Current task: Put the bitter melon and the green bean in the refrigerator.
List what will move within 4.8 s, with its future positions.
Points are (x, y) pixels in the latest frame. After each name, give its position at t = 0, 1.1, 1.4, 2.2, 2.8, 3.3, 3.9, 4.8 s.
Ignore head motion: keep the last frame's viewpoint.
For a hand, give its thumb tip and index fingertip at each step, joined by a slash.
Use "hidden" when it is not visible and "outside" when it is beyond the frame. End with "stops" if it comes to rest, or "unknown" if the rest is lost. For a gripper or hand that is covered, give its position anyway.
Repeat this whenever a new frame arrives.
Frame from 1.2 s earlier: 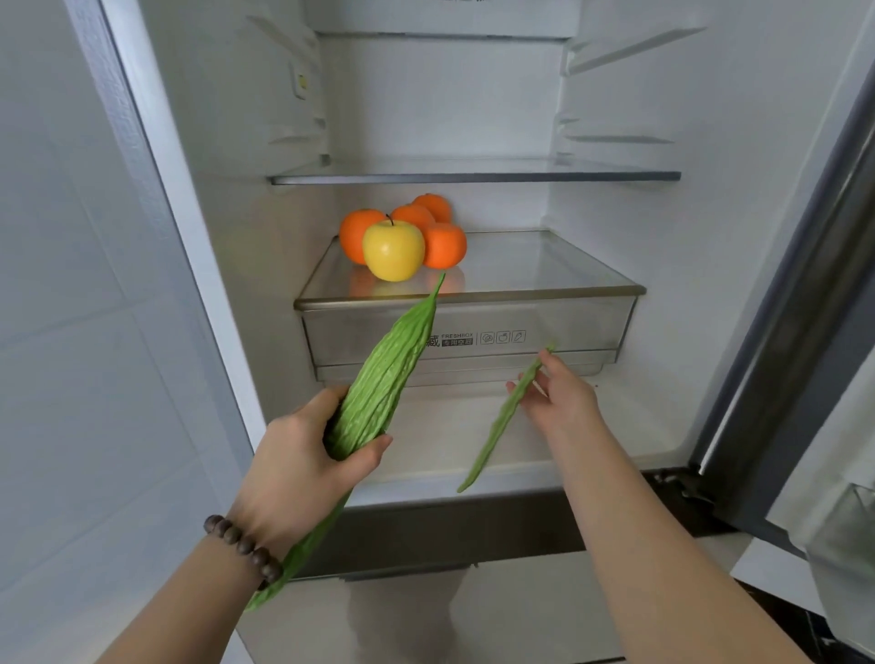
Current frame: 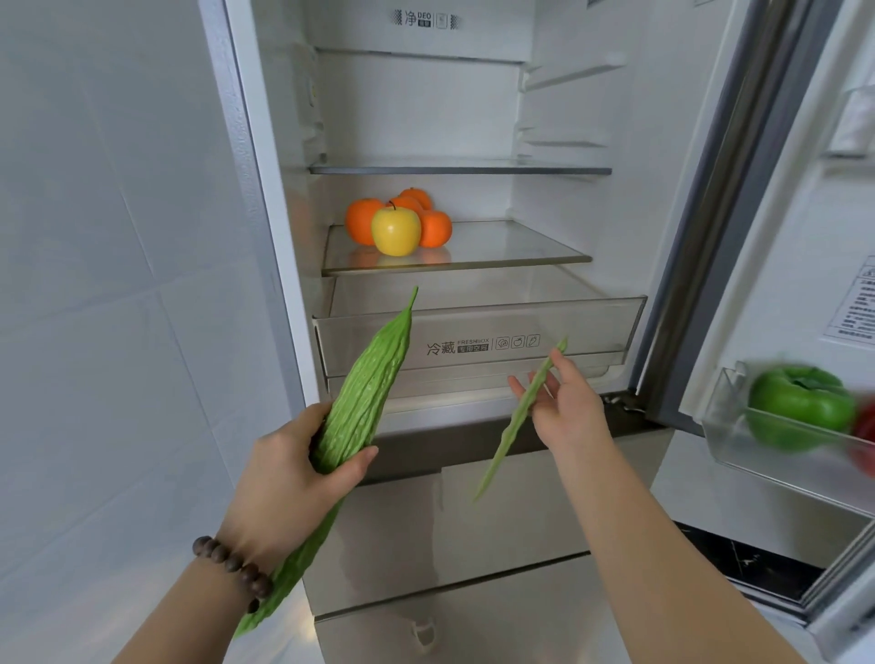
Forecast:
bitter melon: (342, 438) (318, 370) (322, 371) (407, 237) (471, 290) (465, 326) (440, 300) (440, 300)
green bean: (520, 415) (426, 311) (421, 337) (509, 340) stops
left hand: (376, 447)/(359, 419) (355, 370)/(335, 347) (358, 368)/(340, 348) (453, 244)/(427, 229) (506, 296)/(487, 273) (479, 308)/(459, 319) (511, 294)/(492, 283) (492, 350)/(457, 279)
right hand: (544, 351)/(541, 355) (429, 321)/(416, 309) (425, 344)/(413, 330) (463, 274)/(465, 252) (579, 315)/(583, 280) (591, 322)/(595, 298) (585, 325)/(588, 287) (548, 329)/(556, 293)

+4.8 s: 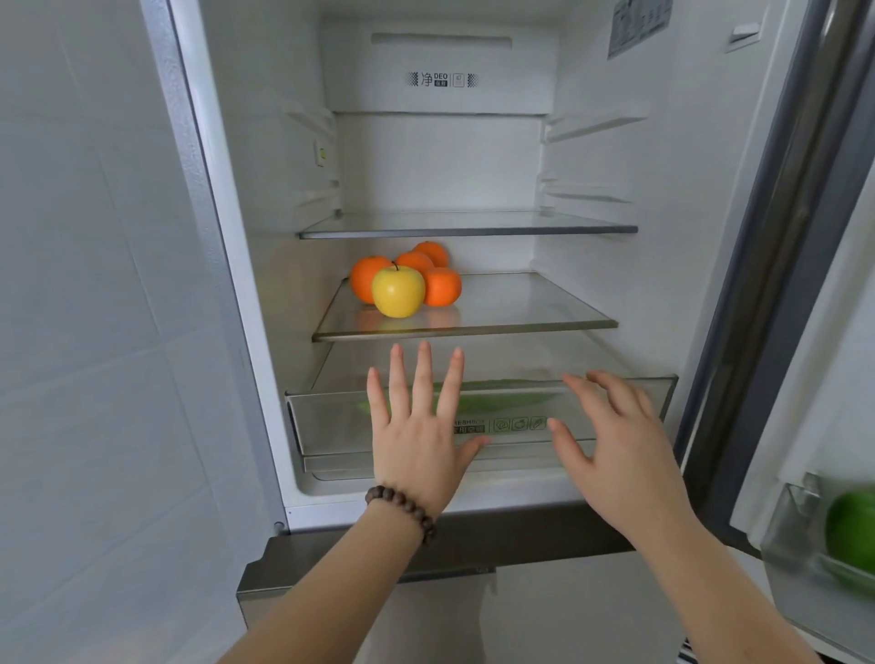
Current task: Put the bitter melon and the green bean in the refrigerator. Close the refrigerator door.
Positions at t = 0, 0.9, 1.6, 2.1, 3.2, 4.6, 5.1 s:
clear refrigerator drawer: (485, 424) (466, 371) (464, 367) (444, 376) (444, 376) (444, 376) hidden
left hand: (489, 436)/(451, 352) (470, 379)/(441, 311) (460, 376)/(441, 308) (567, 455)/(524, 382) outside unknown
right hand: (552, 420)/(564, 374) (503, 408)/(513, 348) (512, 410)/(517, 350) (606, 480)/(628, 410) outside unknown

